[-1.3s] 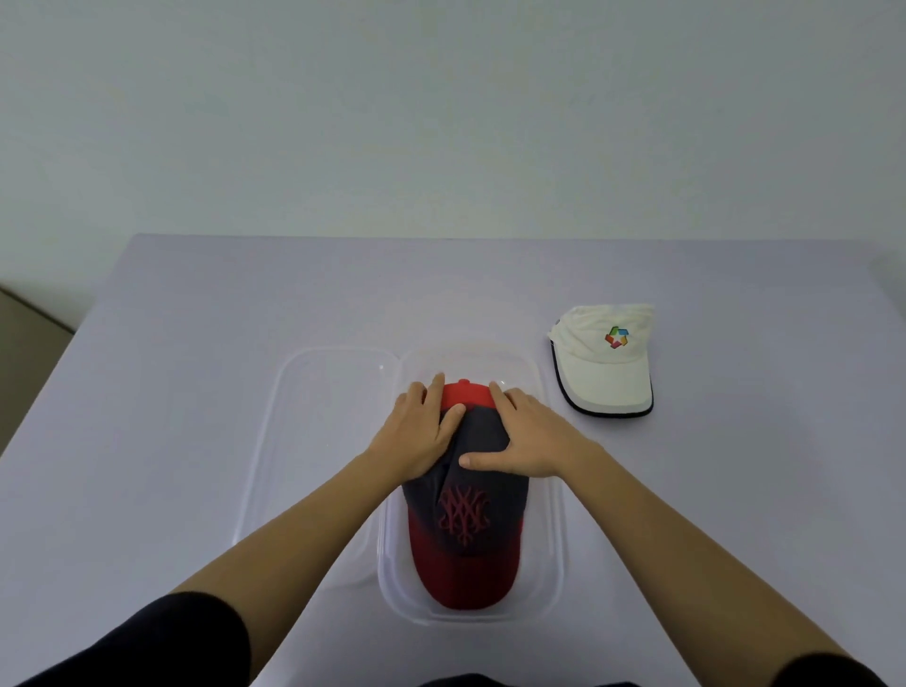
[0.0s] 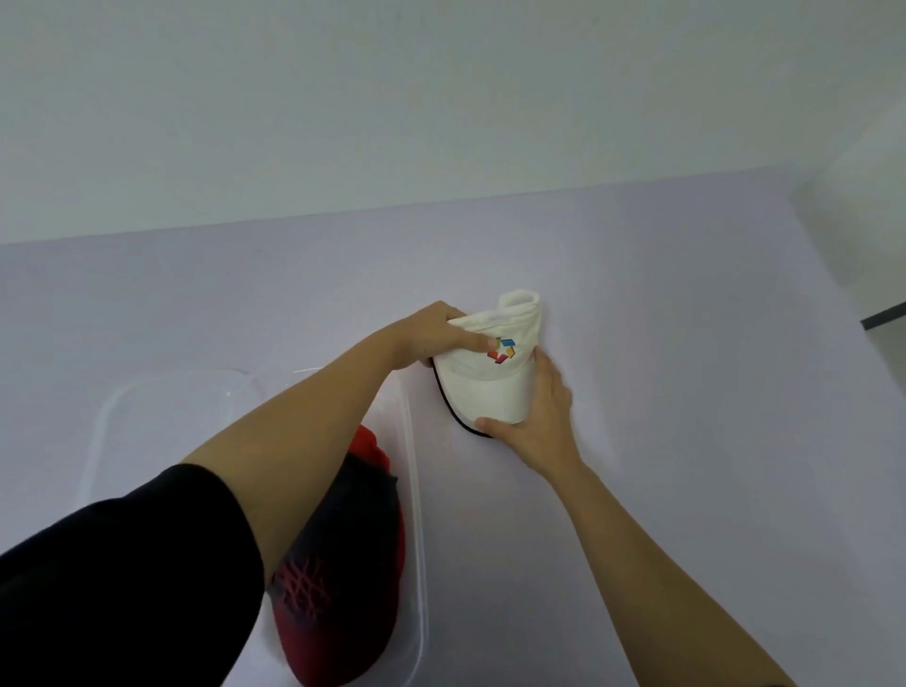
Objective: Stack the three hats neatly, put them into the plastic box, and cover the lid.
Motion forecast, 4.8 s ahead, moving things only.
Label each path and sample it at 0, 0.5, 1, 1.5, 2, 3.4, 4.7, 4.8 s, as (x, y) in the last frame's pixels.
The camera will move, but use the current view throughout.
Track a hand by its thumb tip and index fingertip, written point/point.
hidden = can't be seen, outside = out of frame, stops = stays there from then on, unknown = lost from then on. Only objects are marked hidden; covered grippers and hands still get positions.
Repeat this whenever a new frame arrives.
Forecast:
white cap with colorful logo: (491, 365) (322, 298) (133, 342) (264, 444) (265, 443) (307, 438) (286, 433) (286, 433)
stacked navy and red caps: (340, 559) (340, 559) (302, 556) (278, 591) (288, 595) (302, 580) stops
left hand: (500, 350)/(484, 352) (290, 254)/(295, 254) (123, 310)/(100, 328) (272, 436)/(274, 439) (271, 422)/(277, 424) (306, 423)/(304, 444) (256, 453)/(254, 450) (266, 484)/(259, 486)
right hand: (472, 420)/(530, 347) (369, 447)/(441, 336) (273, 573)/(305, 434) (245, 640)/(259, 469) (253, 650)/(270, 484) (369, 416)/(349, 375) (327, 451)/(360, 458) (326, 467)/(364, 488)

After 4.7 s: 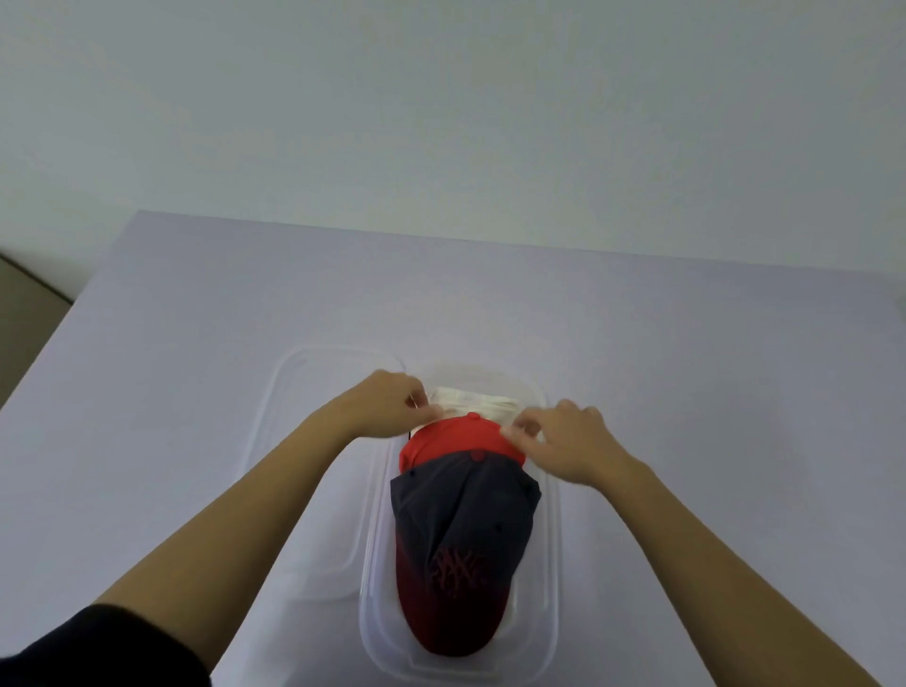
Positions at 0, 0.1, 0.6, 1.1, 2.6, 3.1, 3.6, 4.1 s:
clear plastic lid: (319, 470) (319, 470) (319, 470) (319, 470) (303, 485) (406, 582) (473, 586) (474, 573)
left hand: (443, 416)/(429, 416) (445, 444)/(428, 448) (437, 459)/(417, 457) (459, 486)/(439, 437) (237, 468)/(208, 462) (312, 477)/(279, 409) (405, 511)/(386, 459) (403, 506)/(385, 459)
right hand: (502, 427)/(518, 443) (497, 441)/(522, 468) (510, 478)/(522, 487) (474, 507)/(486, 453) (535, 530)/(557, 480) (511, 462)/(558, 400) (543, 517)/(572, 481) (537, 507)/(569, 466)

